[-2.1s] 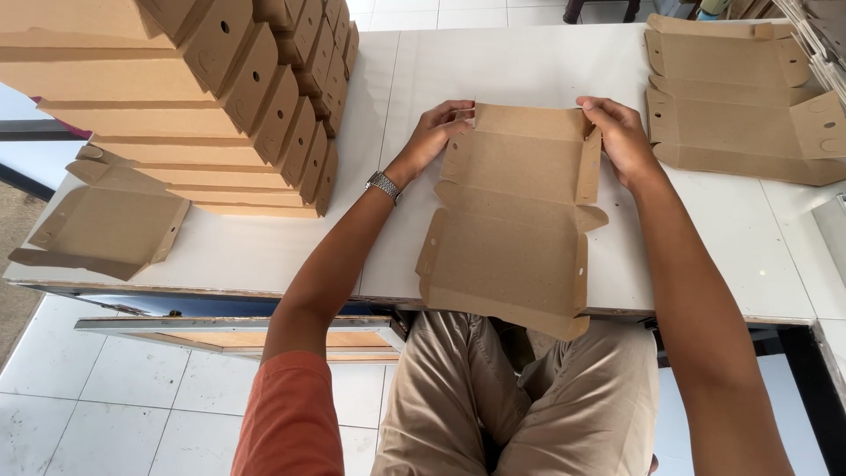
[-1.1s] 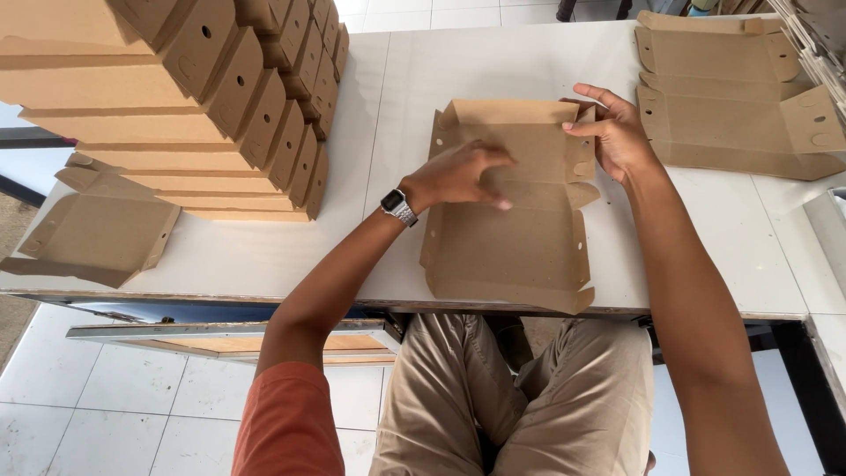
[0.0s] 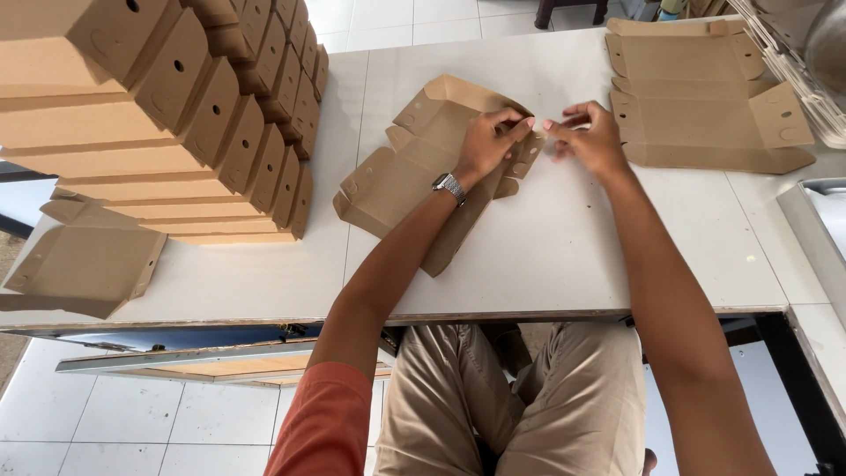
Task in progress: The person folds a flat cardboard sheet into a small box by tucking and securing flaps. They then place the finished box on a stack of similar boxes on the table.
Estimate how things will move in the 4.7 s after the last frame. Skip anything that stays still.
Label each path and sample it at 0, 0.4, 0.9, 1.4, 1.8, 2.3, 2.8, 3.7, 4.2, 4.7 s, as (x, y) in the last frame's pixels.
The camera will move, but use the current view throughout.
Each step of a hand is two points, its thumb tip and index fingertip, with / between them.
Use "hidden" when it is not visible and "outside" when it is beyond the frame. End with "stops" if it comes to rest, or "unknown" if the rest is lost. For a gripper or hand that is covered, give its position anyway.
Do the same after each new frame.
brown die-cut cardboard box blank: (439, 165) (441, 168) (451, 165) (467, 166) stops
left hand: (532, 123)/(528, 129) (534, 118)/(528, 127) (543, 112)/(540, 115) (547, 113)/(545, 115) (548, 114)/(553, 107) (543, 113)/(541, 109) (539, 107)/(540, 107) (541, 112)/(546, 107) (546, 120)/(551, 106) (545, 124)/(552, 107)
right hand: (543, 122)/(564, 113) (538, 124)/(540, 133) (555, 110)/(547, 122) (560, 106)/(555, 119) (557, 114)/(553, 115) (559, 114)/(560, 120) stops

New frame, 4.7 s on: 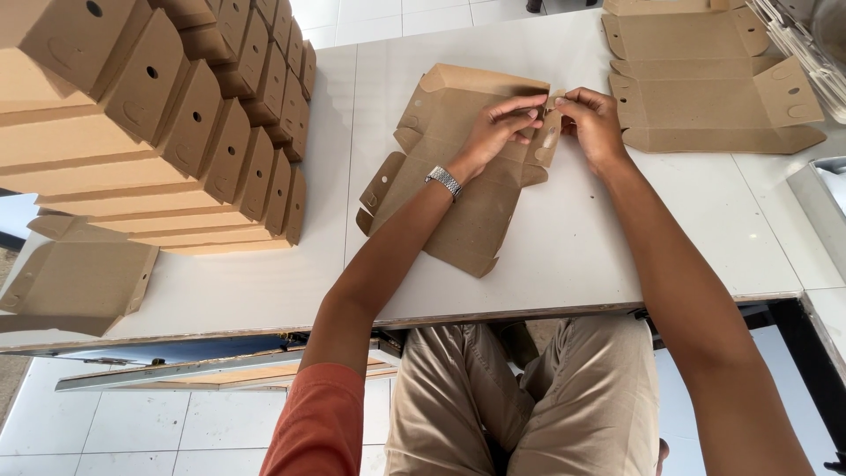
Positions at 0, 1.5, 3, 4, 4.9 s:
brown die-cut cardboard box blank: (459, 161) (458, 163) (430, 81) (455, 64) (457, 65)
left hand: (536, 115)/(543, 96) (548, 104)/(545, 108) (484, 149)/(489, 125) (478, 132)/(475, 137) (487, 148)/(482, 141)
right hand: (555, 99)/(553, 106) (548, 91)/(546, 92) (521, 121)/(524, 120) (488, 129)/(487, 133) (499, 142)/(497, 144)

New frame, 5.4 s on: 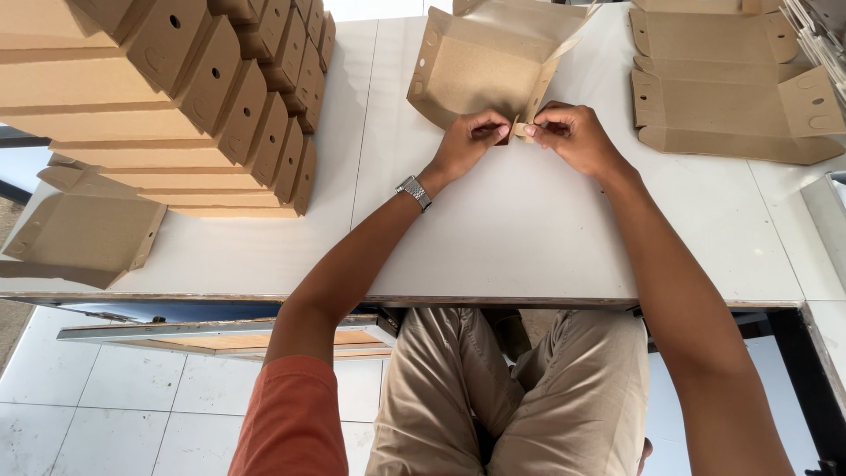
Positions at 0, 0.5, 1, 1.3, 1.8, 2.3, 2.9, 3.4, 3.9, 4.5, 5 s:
brown die-cut cardboard box blank: (497, 50) (496, 49) (494, 49) (493, 46) (493, 44) (510, 67) (533, 85) (531, 92) stops
left hand: (510, 131)/(512, 127) (515, 137)/(515, 124) (518, 137)/(519, 121) (518, 137)/(518, 119) (514, 133)/(513, 125) (496, 132)/(500, 130) (435, 73)/(430, 57) (468, 87)/(437, 77) (468, 119)/(464, 81) (471, 111)/(477, 81) (477, 111)/(481, 85)
right hand: (533, 132)/(529, 133) (526, 133)/(521, 131) (520, 136)/(516, 137) (527, 138)/(522, 135) (518, 130)/(516, 132) (573, 76)/(556, 95) (587, 113)/(603, 69) (590, 109)/(592, 79) (594, 114)/(571, 109) (592, 76)/(578, 85) (580, 91)/(584, 88)

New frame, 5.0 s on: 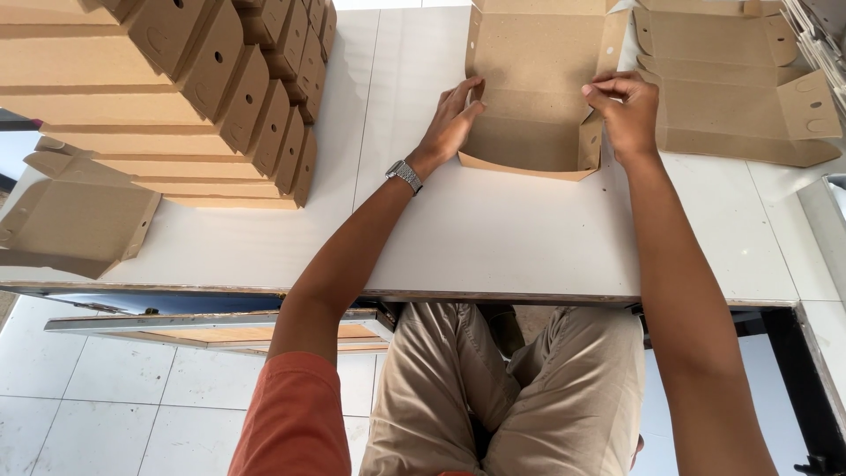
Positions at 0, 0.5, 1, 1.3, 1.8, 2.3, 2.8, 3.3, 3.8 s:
brown die-cut cardboard box blank: (538, 90) (541, 87) (531, 78) (544, 65) (477, 86) (472, 79) (466, 76) stops
left hand: (479, 107)/(483, 80) (467, 95)/(476, 94) (457, 86)/(461, 81) (480, 94)/(486, 89) (511, 101)/(516, 88) (503, 98)/(504, 94) (506, 98)/(503, 91) (505, 97)/(495, 88) (504, 101)/(497, 102)
right hand: (583, 89)/(587, 87) (584, 113)/(605, 96) (580, 97)/(586, 82) (616, 66)/(622, 70) (522, 96)/(526, 82) (519, 97)/(527, 87) (524, 92)/(529, 84) (531, 92)/(527, 100) (527, 95)/(523, 99)

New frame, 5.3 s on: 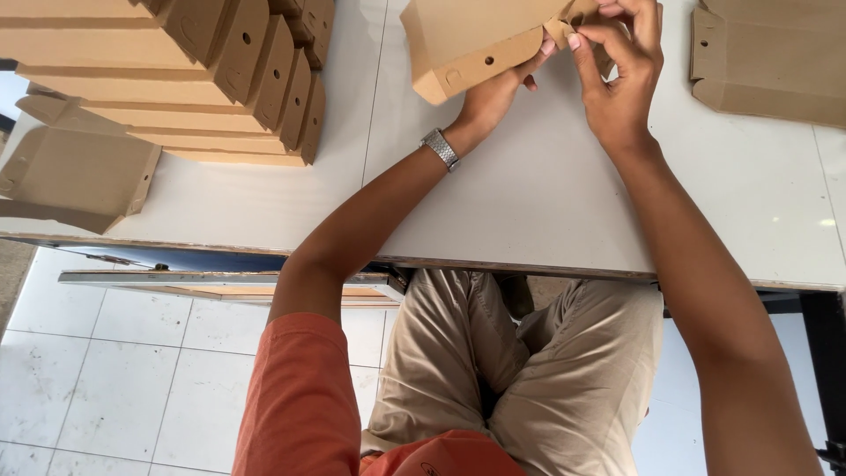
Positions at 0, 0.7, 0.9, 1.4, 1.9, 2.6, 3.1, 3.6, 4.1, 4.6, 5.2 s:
brown die-cut cardboard box blank: (496, 32) (488, 29) (491, 36) (504, 32) (665, 54) (613, 63) (559, 69) (541, 53) (499, 52) (486, 56) (480, 58)
left hand: (549, 41)/(550, 48) (539, 46)/(541, 57) (540, 64)/(550, 78) (550, 54)/(547, 33) (567, 140)/(556, 87) (565, 118)/(537, 67) (566, 106)/(566, 75) (553, 119)/(543, 102) (521, 82)/(514, 66) (552, 89)/(538, 86) (541, 81)/(533, 85)
right hand: (578, 30)/(575, 39) (568, 36)/(570, 40) (566, 37)/(571, 43) (563, 36)/(574, 7) outside outside/(726, 16) (598, 53)/(611, 19) (612, 50)/(613, 45) (569, 67)/(577, 69) (557, 78)/(558, 77) (559, 75)/(559, 75)

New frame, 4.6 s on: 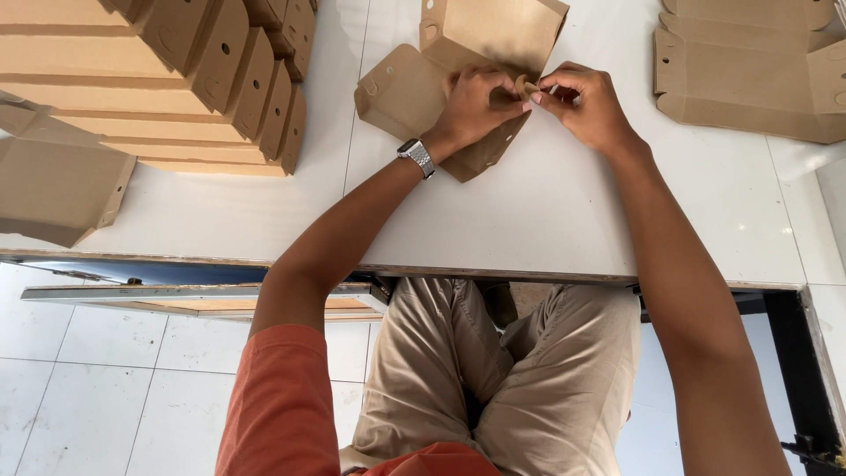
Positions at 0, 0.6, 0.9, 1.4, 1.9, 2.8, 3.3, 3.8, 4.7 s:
brown die-cut cardboard box blank: (465, 74) (460, 76) (459, 75) (457, 74) (462, 74) (460, 75) (461, 74) (476, 70) (532, 21)
left hand: (529, 106)/(515, 102) (518, 98)/(510, 101) (518, 99)/(511, 99) (518, 98)/(511, 98) (522, 94)/(517, 95) (520, 98)/(519, 94) (528, 97)/(523, 94) (544, 116)/(553, 78) (513, 54)/outside
right hand: (533, 96)/(534, 94) (535, 92)/(535, 93) (537, 92)/(534, 92) (529, 97)/(521, 90) (535, 93)/(535, 98) (528, 103)/(526, 98) (523, 98)/(549, 88) (543, 71)/(575, 10) (555, 53)/(564, 50)

